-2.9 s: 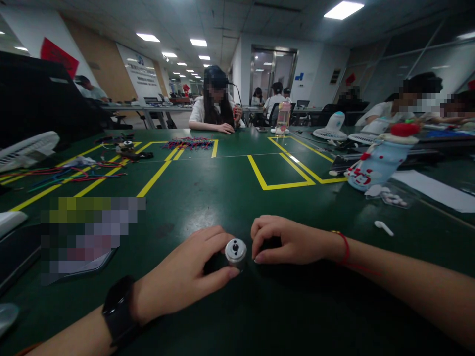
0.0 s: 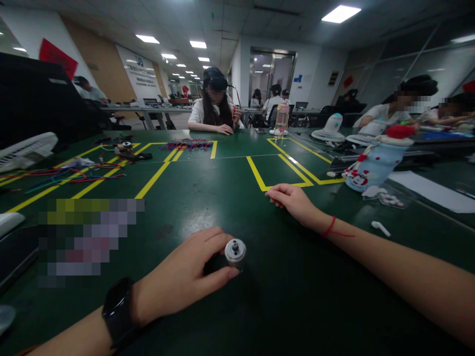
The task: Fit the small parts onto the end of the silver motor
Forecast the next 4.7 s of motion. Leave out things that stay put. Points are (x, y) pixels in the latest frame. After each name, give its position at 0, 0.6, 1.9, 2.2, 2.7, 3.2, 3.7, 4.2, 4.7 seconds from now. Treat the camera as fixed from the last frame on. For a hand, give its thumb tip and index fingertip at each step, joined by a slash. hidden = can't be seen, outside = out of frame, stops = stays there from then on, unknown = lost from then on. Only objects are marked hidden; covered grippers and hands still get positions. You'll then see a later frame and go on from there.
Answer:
small dark metal nut: (235, 246) (223, 249) (249, 263) (249, 263) (222, 249) (229, 248) (229, 248) (220, 251) (248, 261)
left hand: (237, 270)/(240, 253) (228, 274)/(228, 262) (227, 273)/(231, 257) (230, 273)/(231, 260) (224, 273)/(223, 263) (230, 272)/(232, 257) (230, 273)/(234, 254) (226, 277)/(228, 262) (231, 270)/(232, 259)
right hand: (268, 193)/(266, 197) (227, 256)/(223, 248) (262, 200)/(260, 204) (257, 259)/(253, 248) (226, 254)/(221, 246) (260, 197)/(263, 204) (263, 194)/(263, 200) (225, 261)/(218, 251) (254, 268)/(249, 262)

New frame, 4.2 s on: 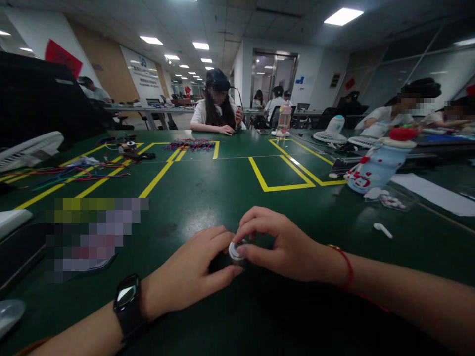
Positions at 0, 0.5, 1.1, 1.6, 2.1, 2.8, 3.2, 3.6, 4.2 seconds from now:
small dark metal nut: (237, 245) (260, 256) (260, 259) (259, 262) (237, 245) (243, 243) (243, 243) (254, 233) (244, 244)
right hand: (243, 253)/(236, 245) (266, 263)/(261, 257) (273, 202)/(273, 205) (266, 268)/(259, 256) (241, 250)/(235, 242) (269, 201)/(267, 203) (252, 231)/(245, 228) (258, 238)/(254, 234) (262, 215)/(261, 214)

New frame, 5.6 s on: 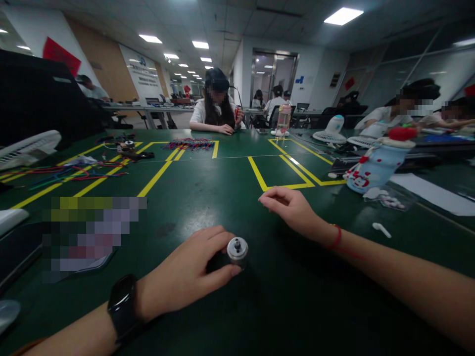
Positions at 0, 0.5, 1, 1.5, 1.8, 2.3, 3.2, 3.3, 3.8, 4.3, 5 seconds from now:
small dark metal nut: (237, 244) (237, 244) (238, 242) (250, 255) (258, 259) (258, 259) (240, 244) (240, 243) (236, 242) (236, 242) (252, 255)
right hand: (262, 202)/(261, 203) (265, 205)/(264, 208) (242, 247)/(237, 238) (257, 261)/(253, 256) (262, 229)/(257, 225) (266, 219)/(264, 219) (245, 251)/(239, 243) (247, 247)/(240, 238) (265, 196)/(263, 200) (243, 236)/(240, 239) (259, 261)/(253, 256)

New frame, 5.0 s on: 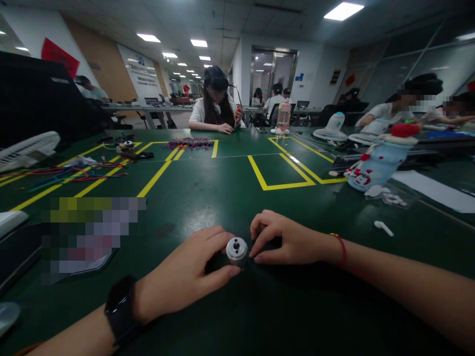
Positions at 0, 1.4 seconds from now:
small dark metal nut: (252, 259) (229, 253)
left hand: (238, 269)/(239, 258) (233, 283)/(245, 243)
right hand: (259, 266)/(254, 260) (234, 259)/(231, 252)

